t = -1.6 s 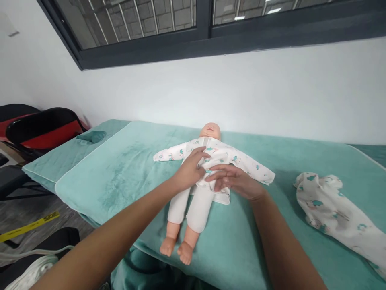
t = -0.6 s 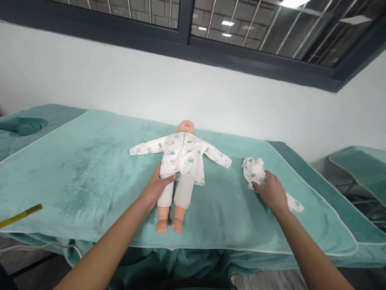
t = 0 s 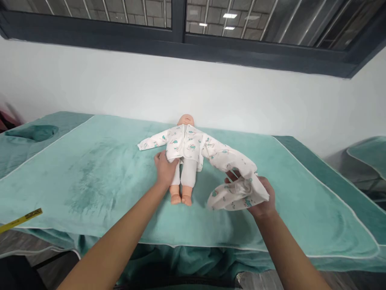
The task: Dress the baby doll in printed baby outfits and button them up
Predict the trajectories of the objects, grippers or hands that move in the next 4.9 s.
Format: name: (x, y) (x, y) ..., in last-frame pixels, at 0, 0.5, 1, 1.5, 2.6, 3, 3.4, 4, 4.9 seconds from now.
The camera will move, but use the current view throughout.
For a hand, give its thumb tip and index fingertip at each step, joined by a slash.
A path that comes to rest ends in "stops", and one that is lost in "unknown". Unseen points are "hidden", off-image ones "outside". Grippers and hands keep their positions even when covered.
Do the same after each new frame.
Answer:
printed white baby pants: (239, 184) (198, 188) (202, 193) (203, 197) (198, 198) (188, 216) (180, 212) (174, 250) (190, 216)
left hand: (178, 159)/(171, 149) (196, 161)/(190, 164) (187, 139)/(181, 140) (176, 135)/(174, 116) (191, 144)/(189, 140) (193, 186)/(197, 170) (177, 168)/(180, 162) (171, 209)/(175, 192) (184, 192)/(184, 191)
right hand: (253, 175)/(237, 167) (196, 197)/(198, 199) (206, 149)/(202, 130) (212, 122)/(214, 132) (199, 146)/(188, 152) (204, 143)/(188, 145) (179, 194)/(172, 191) (182, 258)/(162, 241) (196, 195)/(190, 191)

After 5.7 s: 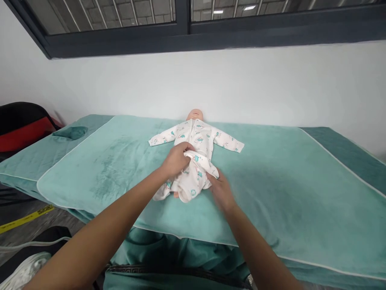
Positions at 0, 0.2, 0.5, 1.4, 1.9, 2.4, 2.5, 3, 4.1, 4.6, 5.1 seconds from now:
printed white baby pants: (191, 177) (195, 172) (192, 171) (185, 172) (187, 167) (186, 170) (186, 170) (184, 165) (181, 169) (186, 177) (185, 178)
left hand: (190, 160)/(195, 154) (190, 155)/(194, 150) (193, 157)/(191, 156) (188, 157)/(187, 153) (190, 154)/(190, 145) (182, 157)/(184, 154) (182, 156)/(184, 153) (181, 150)/(185, 148) (186, 153)/(179, 152) (182, 156)/(182, 161) (185, 156)/(186, 160)
right hand: (206, 173)/(203, 165) (209, 165)/(207, 161) (211, 159)/(208, 156) (186, 156)/(191, 156) (195, 140)/(197, 149) (192, 152)/(198, 151) (194, 152)/(199, 150) (197, 147)/(194, 145) (185, 160)/(185, 149) (187, 152)/(190, 146) (184, 156)/(182, 155)

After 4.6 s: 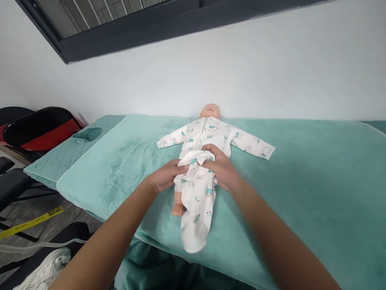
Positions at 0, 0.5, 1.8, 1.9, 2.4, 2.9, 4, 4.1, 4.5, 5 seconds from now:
printed white baby pants: (197, 196) (195, 196) (194, 190) (194, 192) (180, 208) (183, 202) (185, 195) (185, 192) (187, 186) (189, 187)
left hand: (191, 168)/(192, 173) (195, 168)/(197, 171) (186, 169)/(195, 174) (187, 176)/(193, 175) (166, 211)/(166, 205) (172, 197)/(176, 188) (170, 188)/(166, 182) (169, 181)/(165, 177) (171, 174)/(168, 167) (177, 185)/(180, 173)
right hand: (198, 162)/(202, 154) (194, 168)/(191, 165) (189, 172)/(186, 172) (193, 175)/(189, 176) (193, 190)/(190, 188) (190, 190)/(187, 189) (188, 184)/(193, 183) (188, 182)/(193, 181) (194, 173)/(192, 166) (196, 170)/(191, 166)

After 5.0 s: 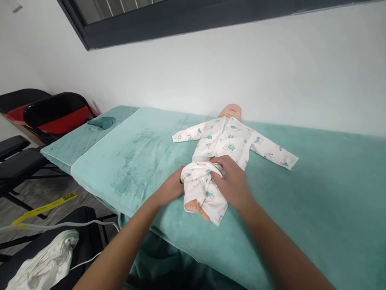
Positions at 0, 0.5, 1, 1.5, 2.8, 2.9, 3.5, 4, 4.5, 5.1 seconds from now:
printed white baby pants: (203, 188) (202, 184) (202, 184) (202, 184) (202, 184) (203, 180) (211, 177) stops
printed white baby shirt: (224, 140) (224, 140) (224, 140) (220, 139) (225, 129) stops
left hand: (191, 184)/(195, 173) (182, 170)/(186, 163) (187, 160)/(190, 152) (192, 146)/(191, 151) (196, 151)/(194, 154) (199, 144)/(196, 147) (199, 142)/(196, 144) (204, 132)/(201, 134) (206, 130)/(204, 134) (205, 133)/(204, 134)
right hand: (214, 172)/(209, 167) (238, 180)/(235, 175) (223, 174)/(235, 163) (235, 156)/(236, 164) (223, 179)/(225, 184) (224, 172)/(226, 178) (237, 133)/(238, 138) (233, 144)/(234, 143) (232, 135)/(232, 137) (230, 128)/(234, 129)

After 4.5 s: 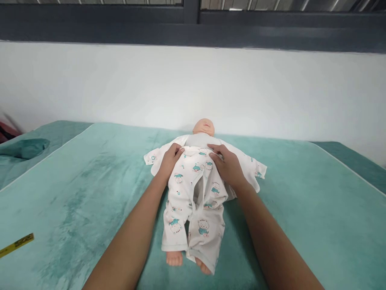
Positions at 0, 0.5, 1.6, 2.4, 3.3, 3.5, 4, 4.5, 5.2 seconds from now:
right hand: (213, 155)/(214, 157) (208, 146)/(212, 146) (221, 167)/(222, 169) (221, 166)/(226, 158) (220, 163)/(222, 158) (220, 161)/(221, 157) (220, 160)/(221, 160) (223, 157)/(221, 159) (210, 148)/(214, 151)

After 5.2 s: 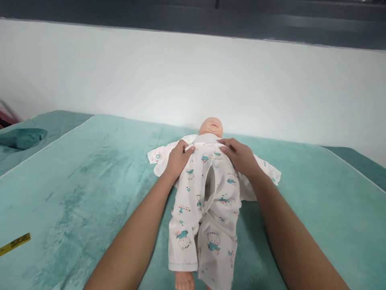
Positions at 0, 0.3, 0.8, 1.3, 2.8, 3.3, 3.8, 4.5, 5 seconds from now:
printed white baby pants: (206, 209) (208, 205) (208, 205) (208, 201) (207, 201) (207, 200) (210, 197) (215, 201) (215, 201)
left hand: (192, 148)/(186, 153) (192, 143)/(187, 146) (194, 142)/(193, 145) (193, 137)/(191, 141) (192, 138)/(189, 142) (188, 148)/(192, 147) (192, 167)/(196, 163) (201, 171)/(201, 171) (198, 162)/(201, 164)
right hand: (222, 149)/(226, 153) (221, 139)/(226, 144) (221, 142)/(223, 147) (223, 139)/(227, 143) (224, 140)/(228, 143) (231, 148)/(229, 145) (231, 167)/(227, 165) (231, 169)/(227, 167) (229, 167)/(225, 160)

